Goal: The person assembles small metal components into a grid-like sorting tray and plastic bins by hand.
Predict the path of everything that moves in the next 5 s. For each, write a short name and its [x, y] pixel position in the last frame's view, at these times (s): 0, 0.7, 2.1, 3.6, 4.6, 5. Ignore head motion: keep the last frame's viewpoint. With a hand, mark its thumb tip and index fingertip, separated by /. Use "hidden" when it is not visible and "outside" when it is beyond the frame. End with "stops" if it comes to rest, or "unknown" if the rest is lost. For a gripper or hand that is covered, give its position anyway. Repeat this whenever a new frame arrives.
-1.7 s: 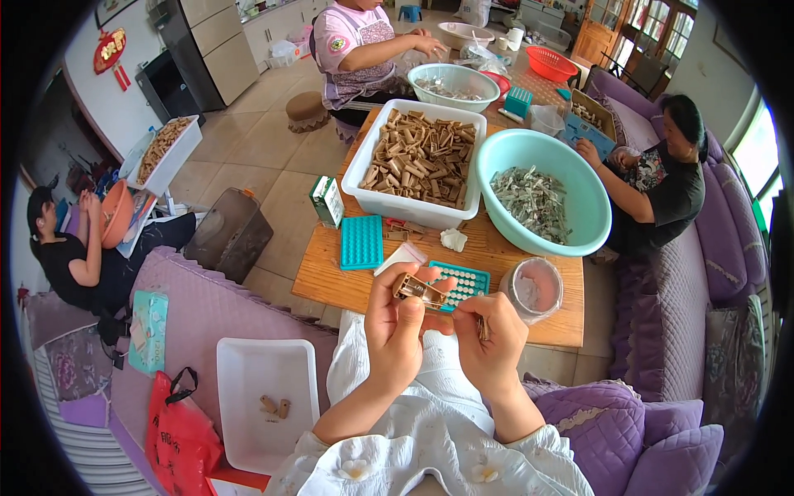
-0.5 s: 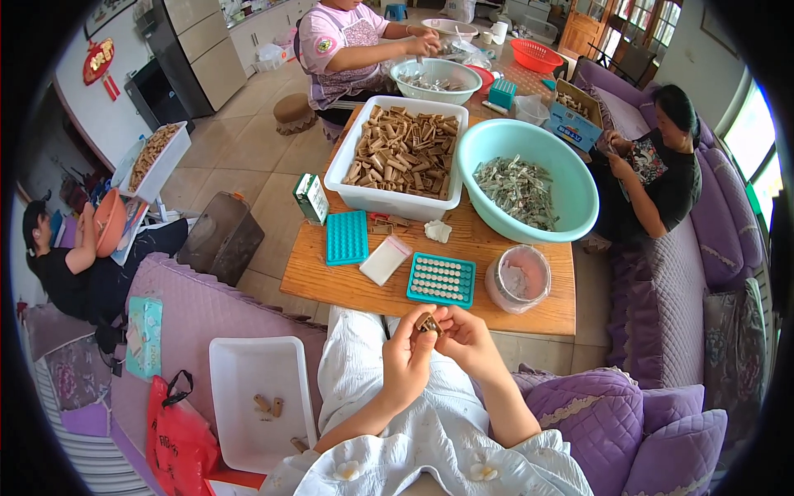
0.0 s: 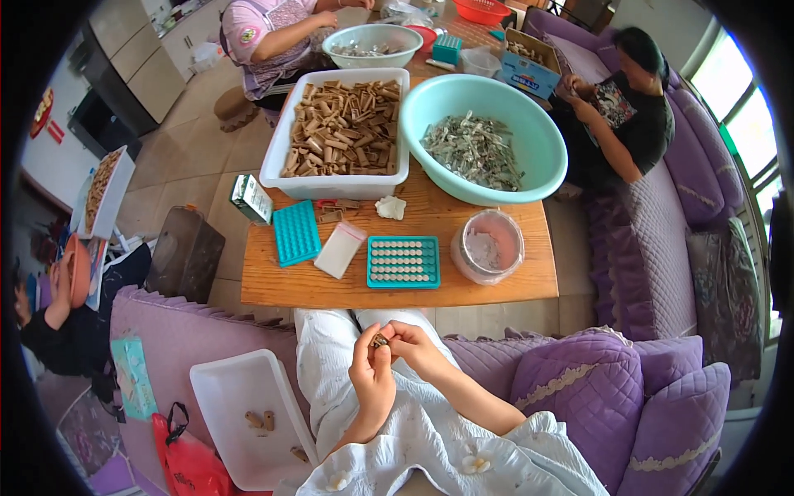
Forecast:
brown cork-shaped casing with wired insert: [378, 341] [359, 338] [357, 344] [369, 344] [378, 312] [381, 317]
left hand: [384, 345]/[377, 324] [357, 337]/[352, 320] [354, 342]/[352, 326] [369, 339]/[374, 325] [374, 308]/[378, 291] [382, 318]/[381, 295]
right hand: [384, 343]/[378, 342] [418, 293]/[396, 230] [427, 272]/[425, 251] [409, 273]/[405, 264] [408, 267]/[407, 258] [388, 310]/[384, 307]

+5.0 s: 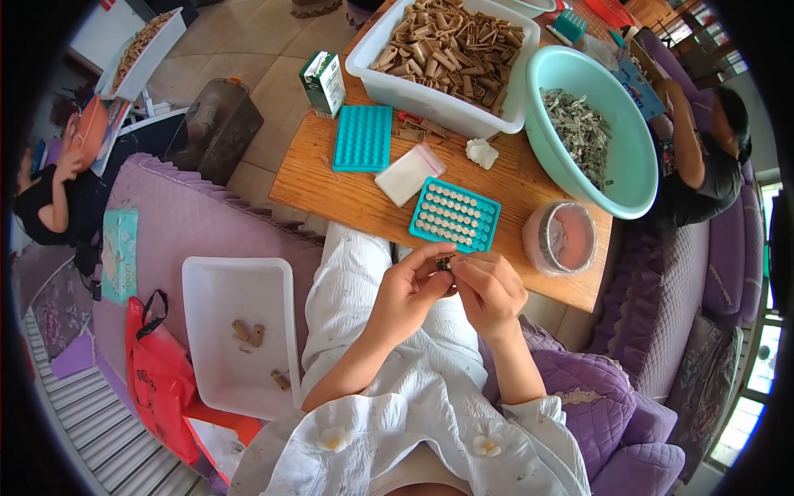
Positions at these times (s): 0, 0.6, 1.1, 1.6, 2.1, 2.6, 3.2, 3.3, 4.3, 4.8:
brown cork-shaped casing with wired insert: [445, 273] [435, 284] [438, 282] [446, 283] [447, 278] [428, 266] [410, 249] [404, 238] [428, 270] [420, 280]
brown half-round casing cover: hidden hidden hidden hidden hidden hidden [495, 86] [511, 113] [468, 264] [438, 281]
left hand: [448, 274]/[454, 248] [437, 284]/[447, 270] [439, 278]/[447, 260] [450, 281]/[458, 259] [454, 288]/[464, 267] [430, 271]/[439, 257] [404, 240]/[413, 228] [390, 230]/[405, 213] [413, 282]/[425, 230] [426, 305]/[417, 253]
right hand: [459, 268]/[462, 267] [488, 213]/[492, 203] [463, 272]/[468, 255] [457, 285]/[464, 272] [465, 267]/[454, 233] [440, 59]/[444, 47] [513, 78]/[503, 80] [526, 117]/[510, 110] [494, 288]/[485, 262] [434, 290]/[449, 270]

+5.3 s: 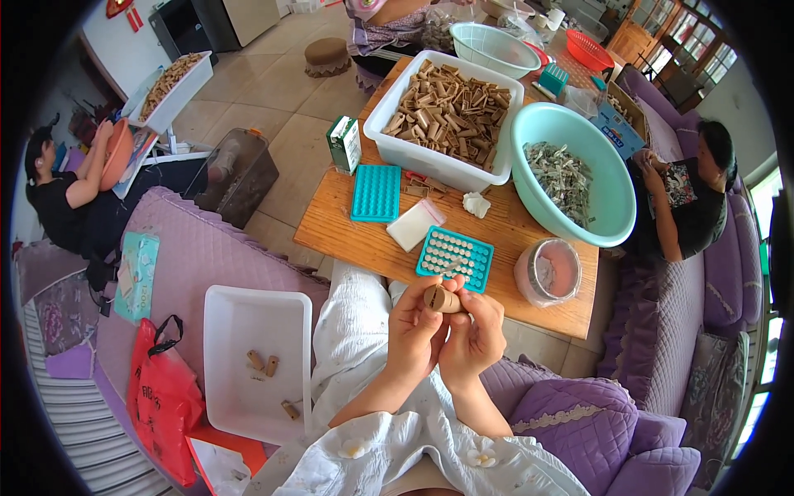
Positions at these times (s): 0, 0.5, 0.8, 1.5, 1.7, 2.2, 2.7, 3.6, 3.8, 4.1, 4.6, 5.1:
brown cork-shaped casing with wired insert: [434, 298] [435, 285] [428, 297] [442, 307] [443, 291] [395, 290] [425, 290] [478, 327] [477, 322] [472, 333] [406, 321] [258, 365]
brown half-round casing cover: [448, 300] [444, 288] [434, 296] [444, 306] [446, 290] [397, 291] [427, 291] [480, 327] [479, 323] [474, 333] hidden hidden
left hand: [437, 315]/[436, 278] [435, 299]/[438, 265] [444, 308]/[445, 277] [448, 321]/[456, 298] [448, 296]/[456, 284] [373, 272]/[400, 281] [404, 276]/[433, 279] [465, 309]/[488, 308] [461, 305]/[483, 309] [465, 309]/[480, 307] [418, 323]/[416, 300] [260, 367]/[249, 358]
right hand: [458, 306]/[464, 294] [453, 297]/[461, 287] [437, 305]/[453, 297] [427, 315]/[438, 294] [436, 309]/[444, 285] [537, 265]/[536, 263] [553, 264]/[548, 259] [495, 321]/[495, 303] [490, 318]/[490, 304] [490, 321]/[486, 311] [508, 264]/[509, 254] [584, 223]/[587, 222]

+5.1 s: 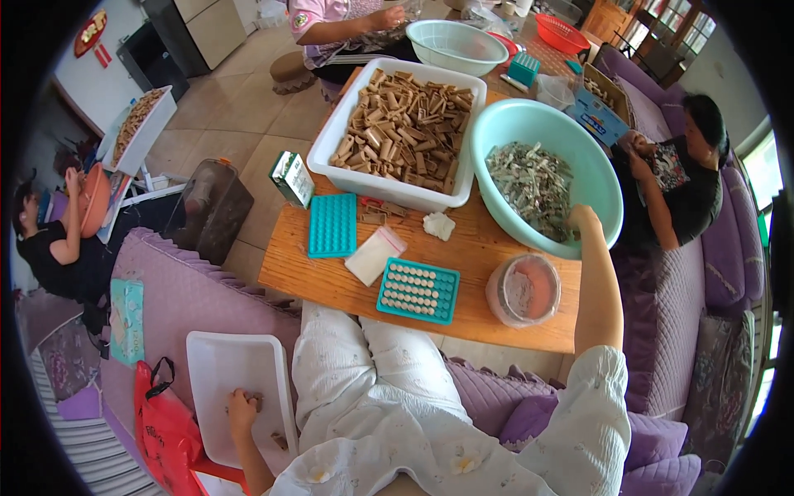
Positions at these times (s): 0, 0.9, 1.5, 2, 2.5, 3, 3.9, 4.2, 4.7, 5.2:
brown half-round casing shell: hidden hidden hidden hidden hidden hidden hidden [418, 206] [426, 260] [436, 334]
silver wire bundle with small circuit board: hidden hidden hidden hidden hidden hidden hidden [563, 191] [536, 214] [489, 339]
silver wire bundle with small circuit board: hidden hidden hidden hidden hidden hidden hidden hidden [526, 218] [469, 332]
left hand: [250, 401]/[239, 393] [406, 152]/[409, 150] [403, 132]/[403, 124] [401, 137]/[403, 128] [402, 141]/[406, 134] [413, 140]/[414, 131] [478, 170]/[477, 165] [435, 208]/[434, 201] [495, 248]/[491, 215] [470, 322]/[465, 289]
right hand: [568, 225]/[571, 222] [599, 161]/[599, 155] [599, 165]/[595, 159] [611, 160]/[606, 154] [591, 156]/[588, 152] [557, 202]/[565, 190] [590, 155]/[597, 152] [572, 183]/[574, 173] [566, 184]/[564, 171] [527, 261]/[535, 246]

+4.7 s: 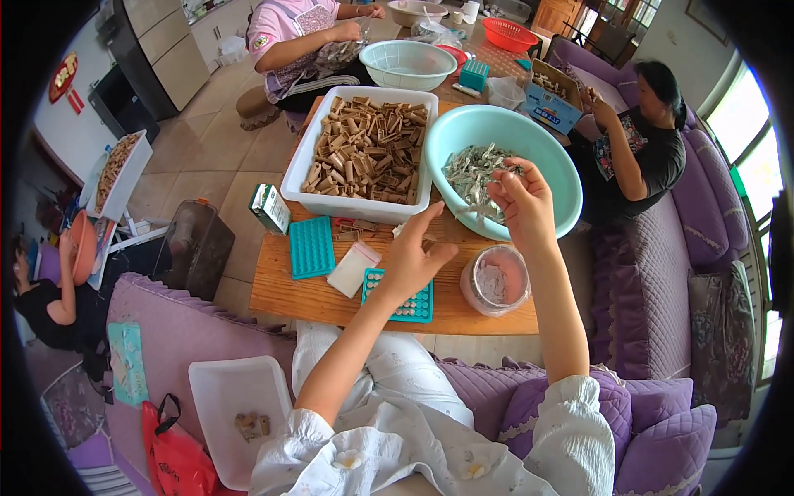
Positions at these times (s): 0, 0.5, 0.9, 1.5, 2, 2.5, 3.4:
brown half-round casing shell: [394, 262] [411, 323] [395, 353] [388, 372] [389, 375] [393, 382] [400, 397]
silver wire bundle with small circuit board: [486, 206] [458, 319] [451, 349] [443, 353] [457, 356] [481, 370] [486, 374]
silver wire bundle with small circuit board: [478, 211] [439, 316] [430, 359] [428, 365] [429, 353] [435, 371] [448, 405]
left hand: [454, 242]/[446, 213] [439, 308]/[429, 280] [421, 337]/[419, 324] [421, 353]/[407, 344] [425, 355]/[415, 348] [440, 381]/[447, 377] [437, 394]/[434, 385]
right hand: [509, 174]/[506, 163] [477, 244]/[484, 231] [448, 283]/[453, 281] [464, 353]/[437, 324] [489, 344]/[472, 333] [494, 362]/[491, 345] [509, 353]/[506, 352]

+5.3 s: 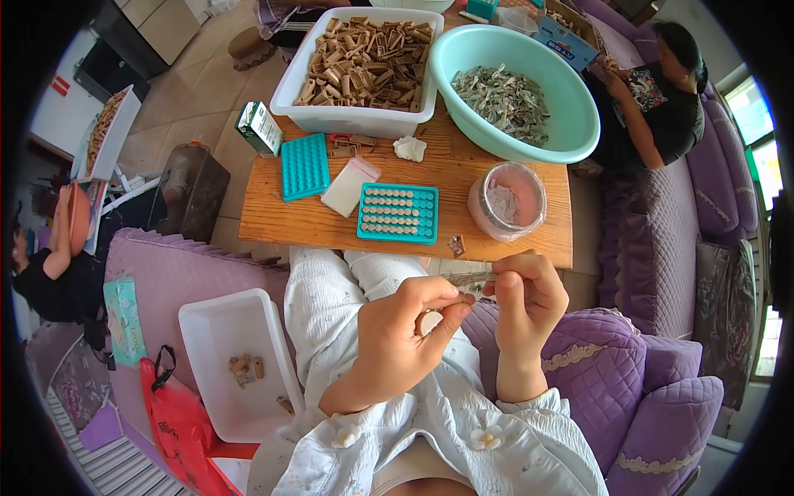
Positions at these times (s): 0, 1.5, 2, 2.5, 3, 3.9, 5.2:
brown half-round casing shell: [429, 324] [409, 332] [402, 316] [390, 309] hidden hidden hidden
silver wire bundle with small circuit board: [473, 280] [448, 298] [458, 294] [455, 307] [443, 338] [539, 227] [450, 242]
silver wire bundle with small circuit board: [464, 286] [443, 292] [436, 272] [439, 277] [390, 261] [467, 172] [463, 172]
left hand: [463, 306]/[448, 286] [455, 314]/[415, 306] [447, 305]/[397, 283] [435, 298]/[390, 275] [373, 272]/[363, 264] [464, 149]/[459, 146] [453, 289]/[451, 281]
right hand: [493, 273]/[493, 268] [474, 291]/[490, 291] [456, 309]/[474, 307] [456, 320]/[466, 318] [471, 334]/[478, 331] [561, 232]/[557, 226] [477, 244]/[480, 245]

